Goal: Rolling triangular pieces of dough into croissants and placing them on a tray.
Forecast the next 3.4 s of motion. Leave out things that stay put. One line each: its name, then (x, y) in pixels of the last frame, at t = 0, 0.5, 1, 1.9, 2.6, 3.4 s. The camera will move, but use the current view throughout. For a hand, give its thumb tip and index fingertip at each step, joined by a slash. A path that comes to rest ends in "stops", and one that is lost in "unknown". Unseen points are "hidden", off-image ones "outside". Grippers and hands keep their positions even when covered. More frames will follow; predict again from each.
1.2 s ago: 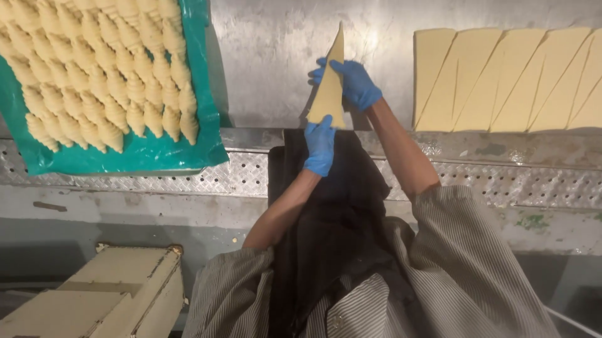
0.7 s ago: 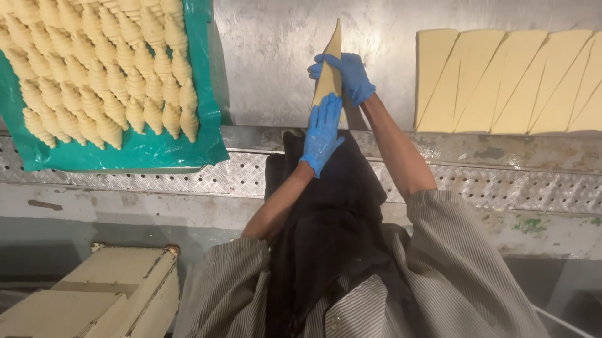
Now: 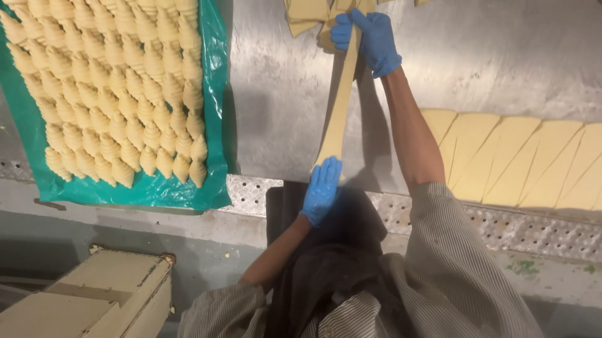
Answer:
triangular piece of dough: (341, 101) (336, 91) (333, 109) (327, 113) stops
left hand: (336, 186)/(337, 162) (334, 181)/(334, 159) (330, 177)/(308, 137) (317, 187)/(321, 154) (317, 184)/(320, 153) (320, 186)/(321, 148)

